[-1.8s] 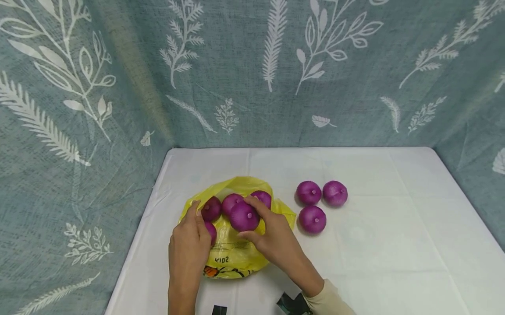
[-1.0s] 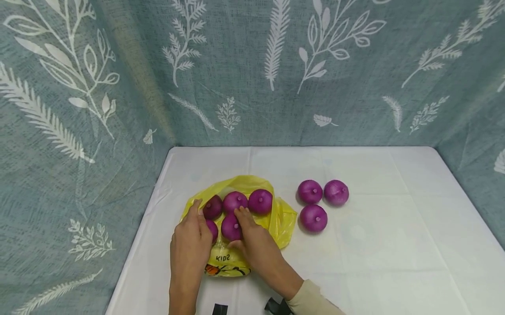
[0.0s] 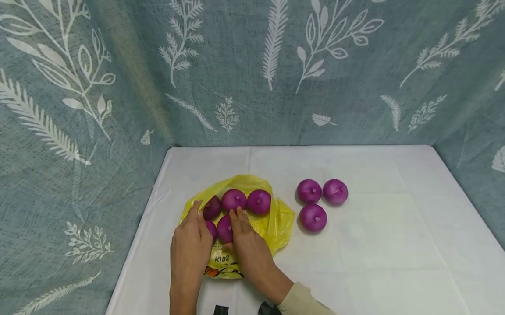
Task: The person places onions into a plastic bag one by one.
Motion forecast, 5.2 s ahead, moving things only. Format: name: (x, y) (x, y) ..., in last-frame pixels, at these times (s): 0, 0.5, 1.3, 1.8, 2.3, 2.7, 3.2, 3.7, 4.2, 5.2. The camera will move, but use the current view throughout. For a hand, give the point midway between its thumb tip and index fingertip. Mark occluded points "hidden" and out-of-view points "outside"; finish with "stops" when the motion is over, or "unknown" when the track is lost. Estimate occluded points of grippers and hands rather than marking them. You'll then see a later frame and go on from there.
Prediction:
right hand: (218, 226) (223, 224) (260, 201) (292, 202) (308, 211) (314, 221) (314, 223) (308, 219) (302, 214) (295, 208)

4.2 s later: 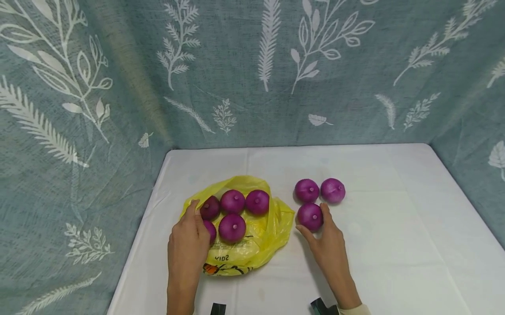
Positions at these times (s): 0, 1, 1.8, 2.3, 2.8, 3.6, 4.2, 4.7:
purple onion: (310, 216) (305, 209) (267, 208) (256, 220) (257, 223) stops
right hand: (299, 214) (292, 207) (254, 206) (243, 217) (246, 220) (246, 221) (245, 222) (251, 214)

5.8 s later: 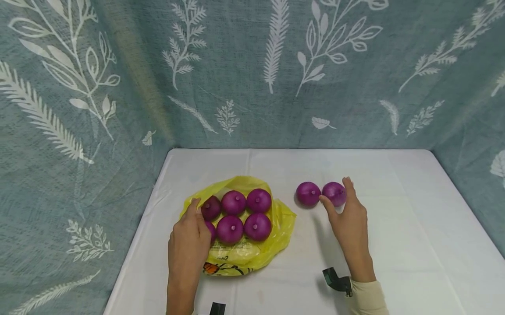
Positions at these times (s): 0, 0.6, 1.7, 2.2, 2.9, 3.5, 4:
purple onion: (334, 193) (334, 193) (334, 193) (334, 193) (333, 194) (335, 189) (317, 187)
right hand: (320, 188) (331, 190) (326, 189) (325, 190) (323, 192) (323, 187) (305, 187)

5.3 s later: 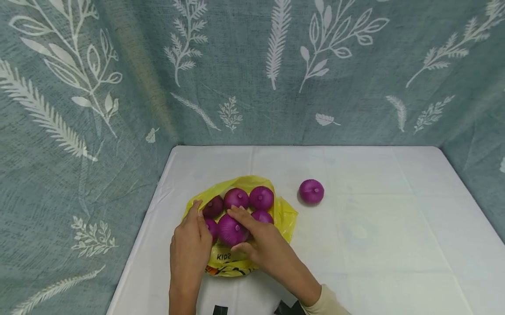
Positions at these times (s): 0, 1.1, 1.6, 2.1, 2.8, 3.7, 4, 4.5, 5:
purple onion: (232, 229) (221, 254) (220, 257) (221, 256) (223, 251) stops
right hand: (221, 227) (204, 241) (204, 243) (207, 244) (247, 204) (306, 192) (307, 196) (303, 193) (301, 187)

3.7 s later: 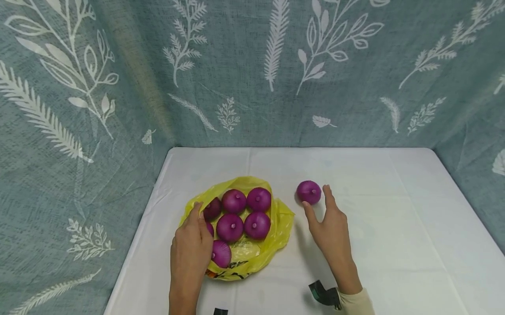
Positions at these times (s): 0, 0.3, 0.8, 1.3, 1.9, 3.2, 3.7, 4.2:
purple onion: (309, 192) (309, 192) (309, 192) (307, 192) (307, 190) (276, 197) (255, 222) (244, 242)
right hand: (303, 193) (305, 197) (301, 194) (298, 188) (295, 189) (262, 198) (240, 222) (231, 240)

